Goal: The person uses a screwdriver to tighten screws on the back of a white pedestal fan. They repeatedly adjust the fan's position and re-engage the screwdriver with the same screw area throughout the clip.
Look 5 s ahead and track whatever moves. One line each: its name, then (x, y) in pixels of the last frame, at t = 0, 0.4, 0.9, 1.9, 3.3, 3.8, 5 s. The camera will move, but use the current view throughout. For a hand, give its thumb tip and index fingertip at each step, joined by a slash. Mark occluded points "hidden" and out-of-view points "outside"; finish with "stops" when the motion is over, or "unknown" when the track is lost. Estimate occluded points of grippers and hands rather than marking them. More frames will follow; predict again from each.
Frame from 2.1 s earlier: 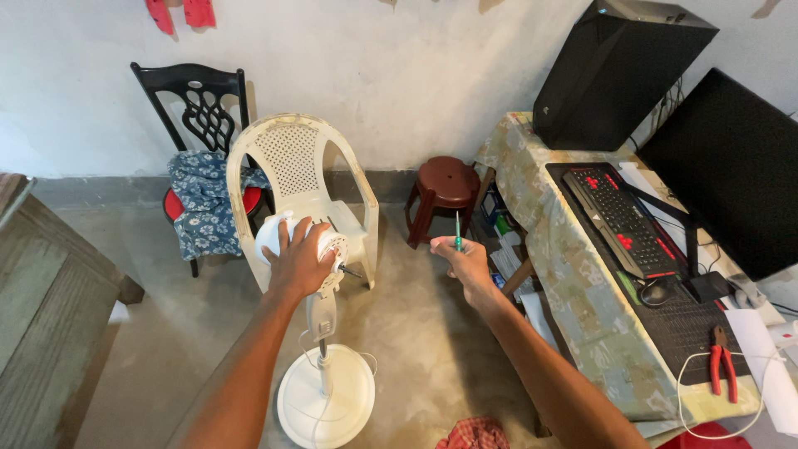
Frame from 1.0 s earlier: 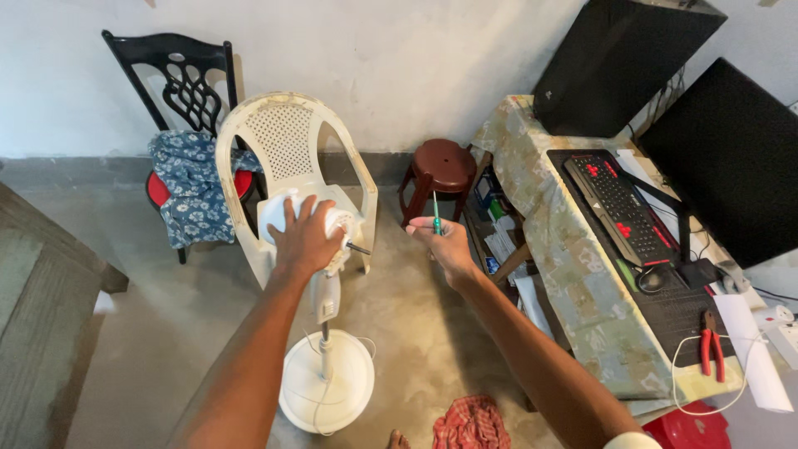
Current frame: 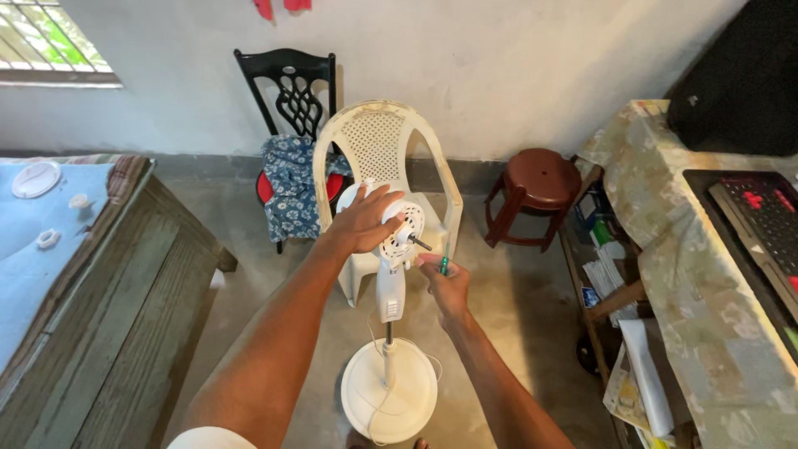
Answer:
green-handled screwdriver: (444, 262) (434, 256) (433, 252) (430, 245) (432, 250) (448, 265) (434, 256)
right hand: (420, 264)/(421, 261) (409, 251)/(410, 247) (409, 248)/(410, 246) (407, 247)/(409, 246) (411, 246)/(415, 247) (435, 259)/(441, 254) (435, 262)/(435, 264)

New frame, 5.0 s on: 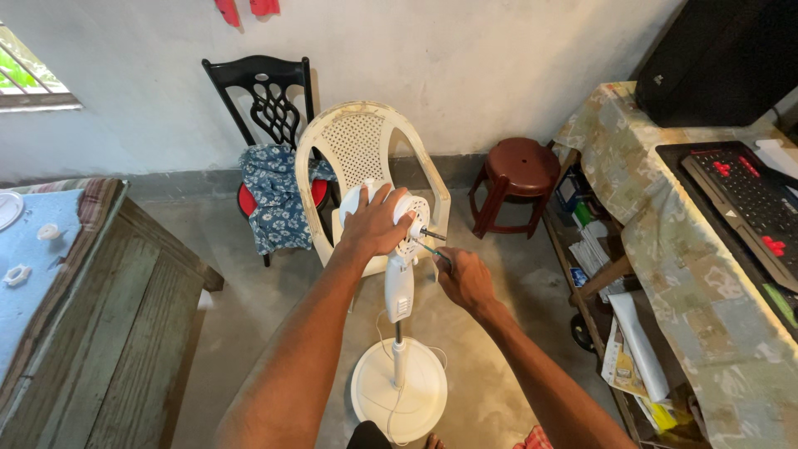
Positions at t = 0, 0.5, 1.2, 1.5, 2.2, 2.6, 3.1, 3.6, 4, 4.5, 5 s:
green-handled screwdriver: (435, 252) (437, 252) (434, 258) (438, 264) stops
white pedestal fan: hidden (399, 292) (398, 305) (399, 307) (403, 307) stops
right hand: (437, 258)/(437, 260) (438, 257)/(436, 248) (439, 252)/(433, 261) (443, 256)/(435, 251) (457, 267)/(458, 265) (457, 258)/(461, 268) (457, 273)/(461, 268) (454, 273)/(462, 275) (456, 270)/(457, 266) (453, 256)/(456, 272) (455, 275)/(455, 265)

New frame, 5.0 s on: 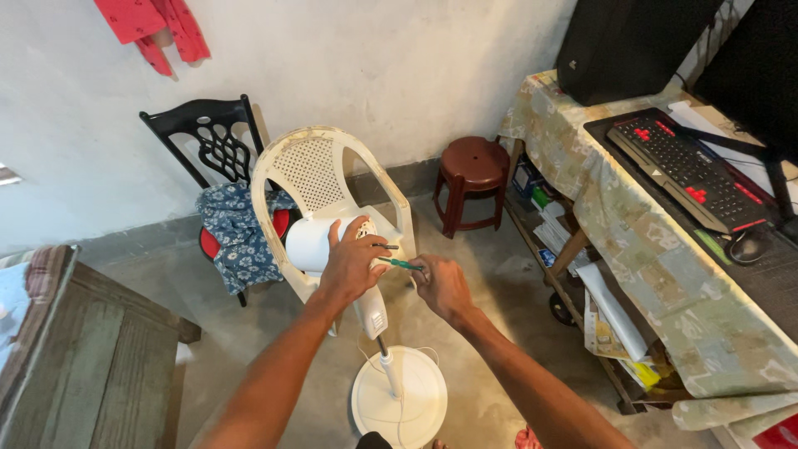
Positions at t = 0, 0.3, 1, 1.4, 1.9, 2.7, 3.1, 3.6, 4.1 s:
right hand: (412, 273)/(411, 263) (407, 276)/(405, 268) (408, 253)/(417, 277) (407, 269)/(406, 259) (405, 258)/(412, 266) (409, 270)/(407, 262) (405, 250)/(413, 261) (409, 276)/(409, 260) (409, 258)/(414, 267)

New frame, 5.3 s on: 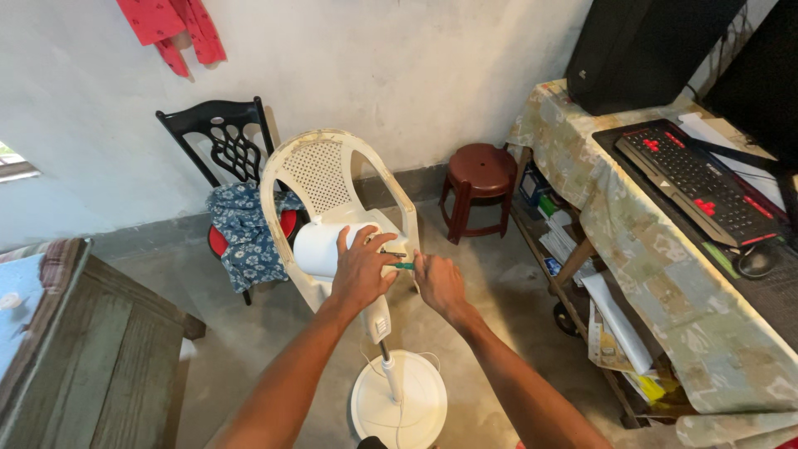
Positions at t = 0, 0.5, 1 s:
right hand: (415, 255)/(419, 275) (420, 276)/(418, 265) (418, 255)/(420, 281)

